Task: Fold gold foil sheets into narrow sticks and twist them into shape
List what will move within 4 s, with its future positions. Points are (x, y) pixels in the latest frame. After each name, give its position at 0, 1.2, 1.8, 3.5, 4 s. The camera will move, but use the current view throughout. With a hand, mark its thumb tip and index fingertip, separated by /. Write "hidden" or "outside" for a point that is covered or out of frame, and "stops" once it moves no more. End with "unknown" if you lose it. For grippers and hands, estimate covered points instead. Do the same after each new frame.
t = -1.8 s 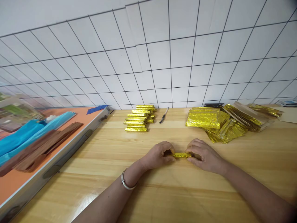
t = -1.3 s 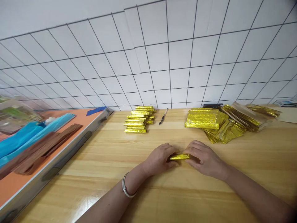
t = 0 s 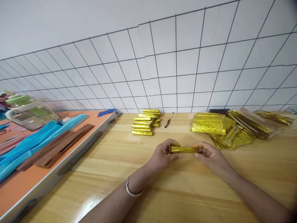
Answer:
folded gold foil stick: (185, 150) (140, 119) (151, 110) stops
gold foil sheet with tan backing: (208, 123) (208, 123) (208, 123) (215, 124) (193, 148)
left hand: (183, 157)/(178, 148) (144, 122)/(145, 119) (152, 113)/(153, 109) (193, 166)/(195, 162) (175, 143)/(169, 124)
right hand: (195, 154)/(193, 148) (191, 162)/(187, 157) (191, 161)/(188, 161) (224, 136)/(223, 139) (211, 147)/(209, 150)

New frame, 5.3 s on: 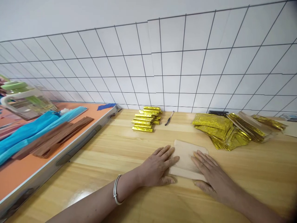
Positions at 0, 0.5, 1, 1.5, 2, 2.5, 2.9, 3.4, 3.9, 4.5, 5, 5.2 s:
gold foil sheet with tan backing: (189, 160) (190, 161) (189, 169) (188, 159) (187, 159) (184, 162) (184, 161) (184, 162) (185, 160) (184, 160) (183, 164) (182, 165)
left hand: (174, 185)/(180, 159) (169, 172)/(176, 171) (172, 168)/(170, 172) (171, 168)/(176, 166) (171, 171)/(176, 169) (172, 160)/(170, 162) (181, 183)/(188, 171) (185, 193)/(189, 168) (185, 192)/(186, 165) (185, 191)/(185, 165) (173, 162)/(173, 152) (171, 158)/(167, 163)
right hand: (198, 181)/(192, 158) (202, 175)/(198, 175) (199, 173)/(195, 167) (203, 176)/(197, 176) (200, 177)/(198, 179) (197, 161)/(196, 164) (194, 156)/(195, 157) (196, 155)/(196, 158) (197, 158)/(195, 148) (197, 156)/(194, 150) (192, 161)/(193, 160) (191, 162)/(190, 151)

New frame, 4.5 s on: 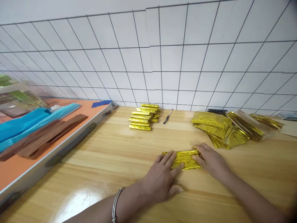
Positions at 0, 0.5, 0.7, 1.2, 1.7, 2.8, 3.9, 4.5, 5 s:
gold foil sheet with tan backing: (183, 160) (182, 164) (181, 165) (181, 166) (180, 165) (177, 166) (177, 168) (177, 158) (177, 163)
left hand: (184, 192)/(184, 165) (172, 162)/(172, 152) (170, 158)/(166, 163) (170, 158)/(169, 162) (178, 183)/(189, 172) (166, 214)/(174, 176) (158, 202)/(162, 184) (158, 180)/(163, 166) (156, 161)/(153, 163)
right hand: (196, 155)/(193, 149) (191, 161)/(192, 159) (191, 162)/(190, 150) (190, 160)/(193, 165) (191, 161)/(192, 165) (184, 206)/(175, 174) (204, 204)/(194, 182) (202, 190)/(196, 171) (204, 169)/(201, 163)

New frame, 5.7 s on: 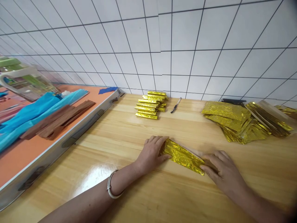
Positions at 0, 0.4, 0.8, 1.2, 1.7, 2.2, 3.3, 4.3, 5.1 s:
gold foil sheet with tan backing: (184, 157) (185, 159) (183, 174) (184, 171) (184, 167) (183, 165) (177, 172) (182, 169) (178, 174)
left hand: (170, 155)/(170, 138) (169, 156)/(170, 147) (169, 163)/(170, 167) (164, 176)/(169, 175) (164, 163)/(166, 165) (162, 167)/(164, 161) (156, 173)/(157, 174) (179, 213)/(182, 182) (176, 205)/(181, 185)
right hand: (205, 165)/(203, 159) (211, 171)/(204, 168) (214, 203)/(196, 191) (210, 189)/(199, 184) (203, 183)/(203, 188) (199, 179)/(205, 186) (195, 175)/(200, 180) (204, 195)/(214, 202) (196, 185)/(185, 177)

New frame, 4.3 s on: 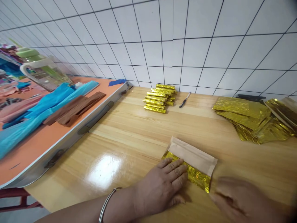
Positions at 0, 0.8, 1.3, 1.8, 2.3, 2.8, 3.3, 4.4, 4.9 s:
gold foil sheet with tan backing: (191, 164) (185, 168) (185, 168) (180, 167) (187, 173) (190, 165) (186, 157) (187, 155) (189, 156)
left hand: (186, 205)/(190, 176) (184, 197)/(189, 179) (178, 186)/(188, 173) (178, 185)/(179, 170) (194, 217)/(198, 193) (176, 164)/(185, 163) (173, 162)/(180, 153) (177, 169)/(178, 146) (177, 169)/(179, 150)
right hand: (213, 191)/(223, 199) (204, 181)/(193, 172) (202, 187)/(194, 181) (211, 193)/(199, 181) (195, 176)/(192, 165) (188, 150)/(185, 155) (200, 163)/(193, 156) (205, 168)/(200, 161) (205, 168)/(202, 151)

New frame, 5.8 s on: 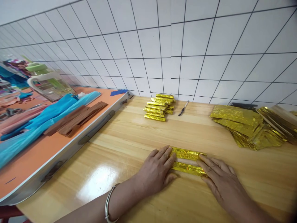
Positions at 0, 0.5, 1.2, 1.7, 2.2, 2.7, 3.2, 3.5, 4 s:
left hand: (177, 176)/(177, 155) (171, 157)/(175, 156) (173, 164)/(171, 157) (170, 156)/(169, 159) (170, 155)/(169, 157) (175, 165)/(180, 163) (183, 203)/(183, 165) (183, 205)/(183, 164) (178, 204)/(180, 165)
right hand: (206, 177)/(199, 162) (205, 171)/(200, 165) (204, 172)/(205, 167) (206, 167)/(206, 169) (206, 166)/(205, 167) (206, 165)/(204, 166) (207, 164)/(204, 162) (211, 164)/(207, 157) (186, 183)/(182, 161)

